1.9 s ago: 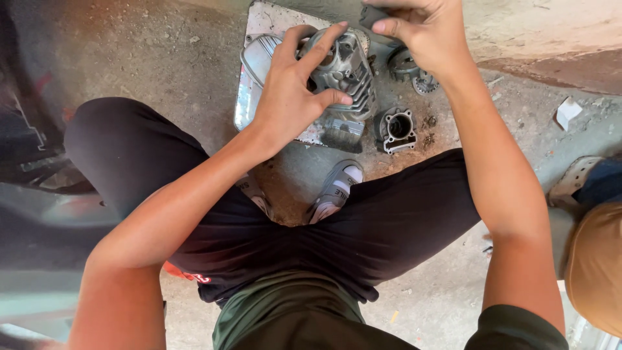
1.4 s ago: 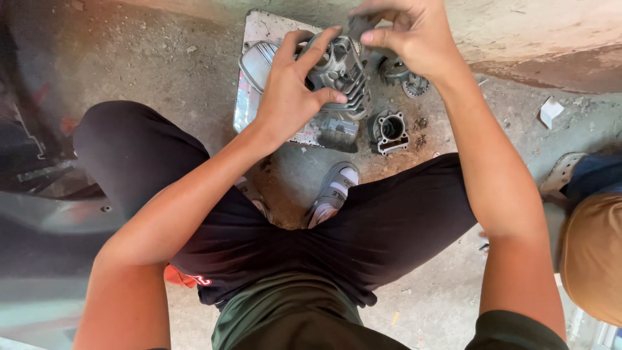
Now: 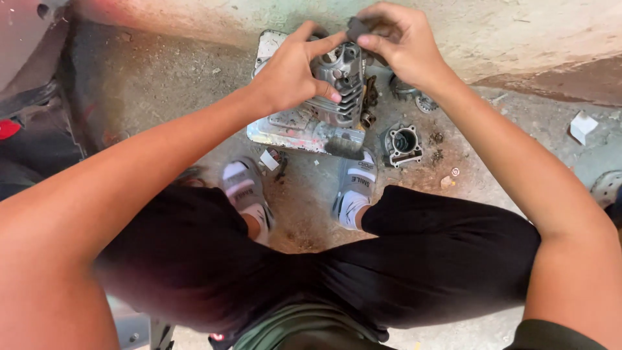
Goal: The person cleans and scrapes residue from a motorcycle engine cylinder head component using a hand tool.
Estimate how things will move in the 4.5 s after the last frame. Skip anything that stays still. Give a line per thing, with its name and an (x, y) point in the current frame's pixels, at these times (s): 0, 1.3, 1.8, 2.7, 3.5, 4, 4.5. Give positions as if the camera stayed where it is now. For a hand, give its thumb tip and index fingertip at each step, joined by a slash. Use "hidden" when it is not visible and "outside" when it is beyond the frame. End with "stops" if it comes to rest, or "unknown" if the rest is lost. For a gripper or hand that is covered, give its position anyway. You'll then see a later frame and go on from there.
finned aluminum cylinder head: (336, 80) (337, 92) (341, 89) stops
folded dark gray sandpaper: (360, 29) hidden (391, 77) (377, 43) (386, 53) (380, 50) (399, 62)
left hand: (336, 103)/(348, 31) (343, 124)/(335, 37) (344, 113)/(329, 39) (335, 116)/(332, 47) (331, 103)/(340, 42) (319, 91)/(345, 41) (323, 80)/(355, 44)
right hand: (360, 40)/(358, 21) (350, 139)/(360, 81) (373, 125)/(361, 69) (371, 54)/(372, 31) (378, 56)/(370, 44) (381, 64)/(376, 38) (394, 74)/(390, 52)

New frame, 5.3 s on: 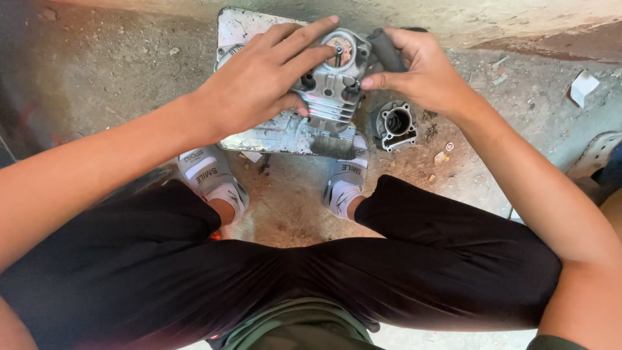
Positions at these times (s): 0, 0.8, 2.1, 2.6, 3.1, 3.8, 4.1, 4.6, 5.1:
folded dark gray sandpaper: (387, 51) (400, 45) (394, 77) stops
left hand: (301, 111)/(335, 51) (314, 123)/(348, 58) (309, 126)/(347, 58) stops
right hand: (365, 87)/(363, 55) (401, 57)/(389, 34) (392, 87)/(381, 61) (390, 103)/(375, 72) (382, 93)/(384, 73) (396, 94)/(379, 74) (389, 92)/(379, 75) (394, 97)/(377, 78) (383, 90)/(377, 70)

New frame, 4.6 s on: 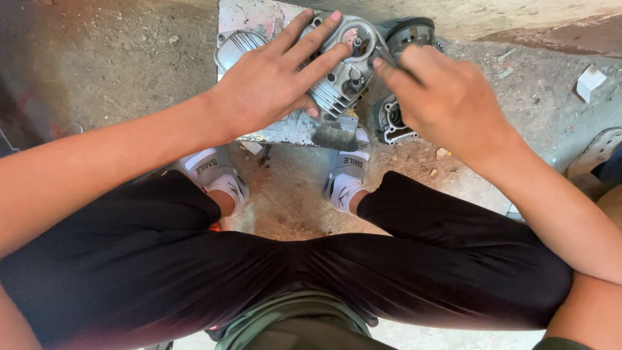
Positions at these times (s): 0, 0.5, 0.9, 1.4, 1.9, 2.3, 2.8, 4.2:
folded dark gray sandpaper: (391, 62) (394, 63) (391, 58) (384, 61) (388, 65) (391, 69) (421, 13) hidden
left hand: (309, 111)/(350, 43) (308, 112)/(348, 43) (309, 113)/(346, 42) (308, 113)/(347, 43) (308, 112)/(347, 44) (310, 111)/(348, 44) (317, 104)/(351, 39) (304, 84)/(305, 34)
right hand: (397, 83)/(380, 63) (386, 76)/(380, 54) (394, 81)/(377, 58) (399, 86)/(377, 58) (402, 87)/(380, 60) (389, 76)/(387, 55) (414, 43)/(421, 23) (354, 102)/(347, 79)

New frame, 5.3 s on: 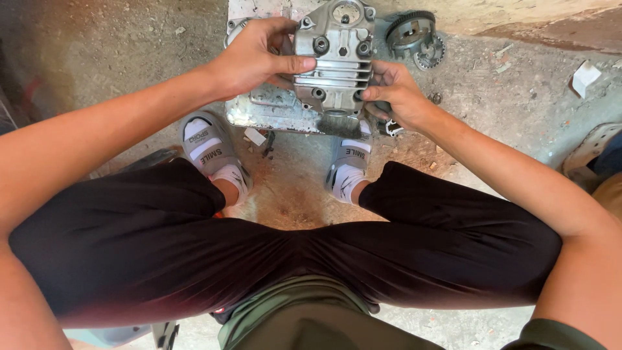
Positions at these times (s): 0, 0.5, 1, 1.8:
left hand: (310, 64)/(312, 27) (307, 60)/(315, 7) (315, 41)/(315, 21) (300, 58)/(308, 27)
right hand: (362, 92)/(350, 74) (360, 93)/(351, 72) (359, 96)/(350, 71) (375, 75)/(367, 48)

